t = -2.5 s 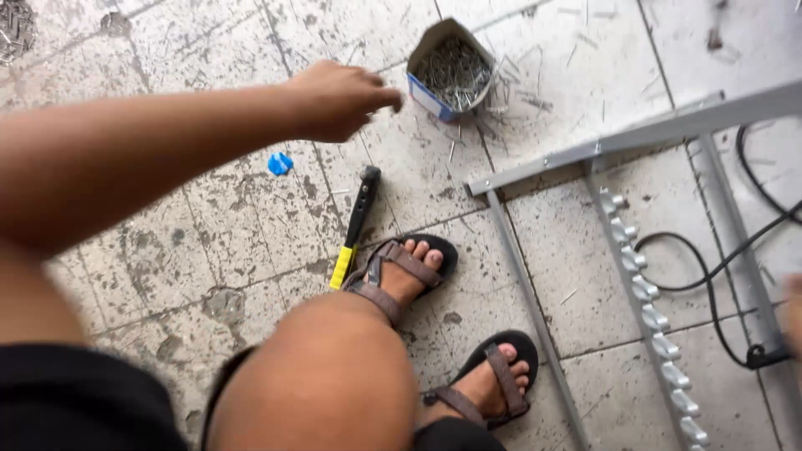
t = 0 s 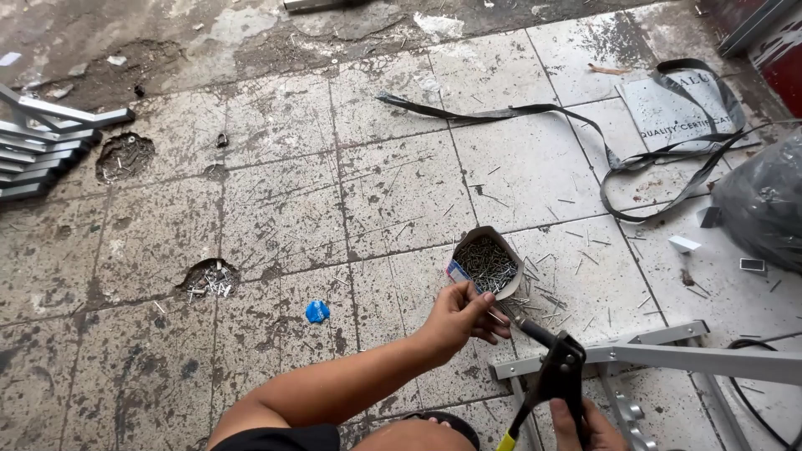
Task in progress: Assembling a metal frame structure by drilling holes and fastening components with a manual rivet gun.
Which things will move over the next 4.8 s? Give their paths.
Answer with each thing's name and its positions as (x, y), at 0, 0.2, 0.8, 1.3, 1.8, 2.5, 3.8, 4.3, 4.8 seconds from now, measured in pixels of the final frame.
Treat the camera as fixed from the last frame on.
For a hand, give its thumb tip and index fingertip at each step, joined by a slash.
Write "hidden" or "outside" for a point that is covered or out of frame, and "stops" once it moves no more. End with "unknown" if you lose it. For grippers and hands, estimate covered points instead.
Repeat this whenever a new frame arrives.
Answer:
black rivet gun with yellow handles: (546, 380) (536, 379) (546, 395) (533, 381) (542, 398) (579, 400) (611, 415) stops
silver blind rivet: (497, 317) (499, 314) (523, 331) (511, 319) (541, 322) (581, 326) hidden hidden hidden
left hand: (491, 296)/(481, 307) (493, 289)/(481, 299) (518, 303)/(502, 311) (518, 300)/(503, 309) (547, 319)/(529, 328) (615, 402)/(579, 330) (603, 364)/(605, 341) (599, 364)/(601, 342) (594, 369)/(590, 323)
right hand: (553, 395)/(552, 404) (541, 391)/(540, 387) (546, 413)/(539, 408) (533, 402)/(526, 394) (516, 395)/(531, 387) (514, 441)/(503, 408) (596, 441)/(535, 406) (594, 435)/(536, 400) (595, 430)/(536, 412)

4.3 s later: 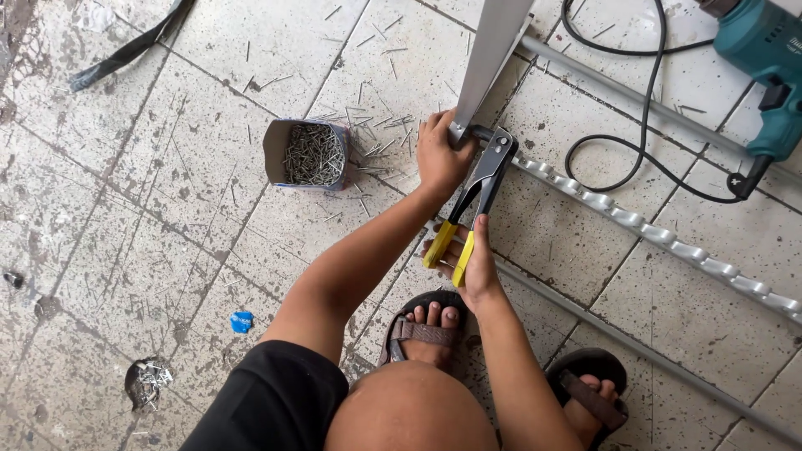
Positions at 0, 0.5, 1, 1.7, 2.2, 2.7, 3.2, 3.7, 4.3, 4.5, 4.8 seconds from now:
left hand: (475, 138)/(463, 116) (457, 156)/(426, 117) (513, 132)/(460, 117) (507, 132)/(460, 122) (504, 133)/(454, 122) (509, 138)/(457, 123) (523, 135)/(468, 117) (513, 132)/(459, 117) (509, 128)/(461, 116) (517, 128)/(463, 113) (514, 123)/(460, 115)
right hand: (491, 214)/(438, 226) (490, 208)/(445, 235) (450, 230)/(451, 251) (418, 241)/(422, 243) (431, 235)/(434, 230) (472, 261)/(465, 236) (451, 239)/(446, 241) (447, 224)/(447, 215) (438, 230)/(437, 234) (478, 229)/(468, 223) (428, 210)/(431, 212)

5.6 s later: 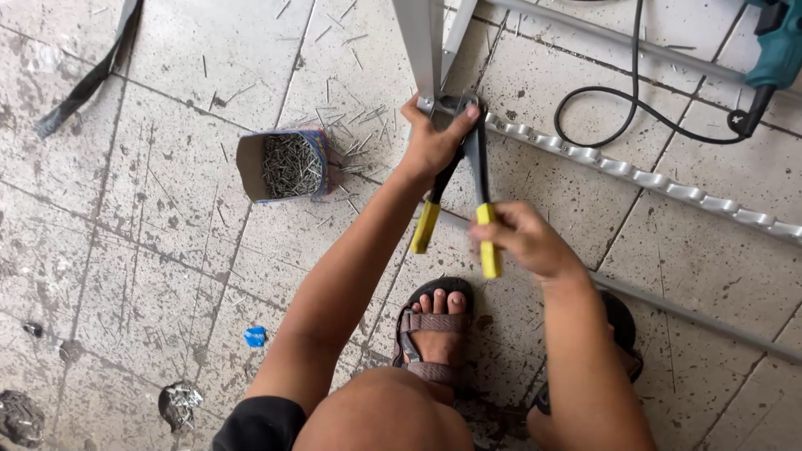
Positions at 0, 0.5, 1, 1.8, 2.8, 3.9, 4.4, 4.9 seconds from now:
black rivet gun with yellow handles: (464, 169) (452, 175) (455, 165) (474, 176) (409, 305) (483, 292) (487, 308) (443, 218)
silver blind rivet: hidden hidden hidden hidden hidden (462, 201) (428, 173) (388, 140)
left hand: (492, 102)/(435, 94) (483, 112)/(431, 96) (492, 101)/(434, 92) (442, 176)/(447, 157) (415, 336)/(413, 303) (477, 314)/(461, 276) (479, 335)/(464, 291) (464, 197)/(451, 206)
right hand: (460, 220)/(465, 230) (546, 199)/(523, 218) (420, 209)/(417, 207) (432, 223)/(436, 237) (315, 138)/(316, 145) (461, 211)/(444, 185) (473, 240)/(457, 209) (435, 277)/(431, 241)

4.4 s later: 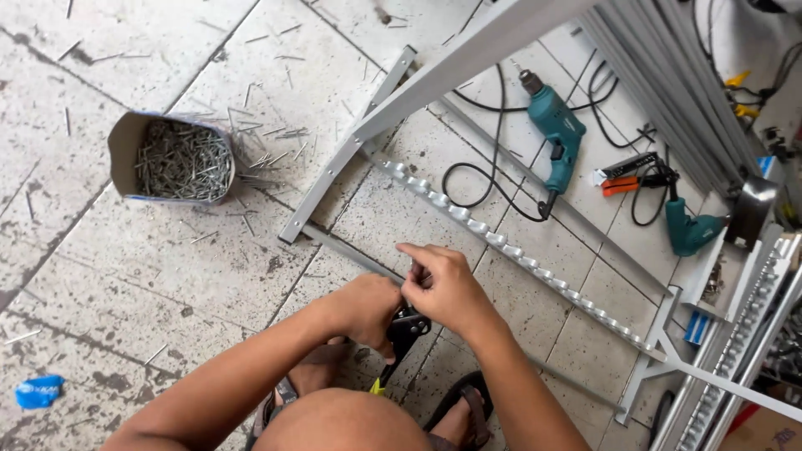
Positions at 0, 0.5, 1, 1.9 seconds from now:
black rivet gun with yellow handles: (401, 341) (395, 254) (424, 252) (394, 213)
silver blind rivet: (378, 212) (356, 175) hidden hidden
left hand: (394, 366)/(379, 325) (424, 238)/(400, 244) (382, 155)/(340, 116) (377, 147)/(359, 124)
right hand: (410, 276)/(397, 248) (393, 305)/(367, 274) (435, 271)/(388, 278) (403, 225)/(369, 243)

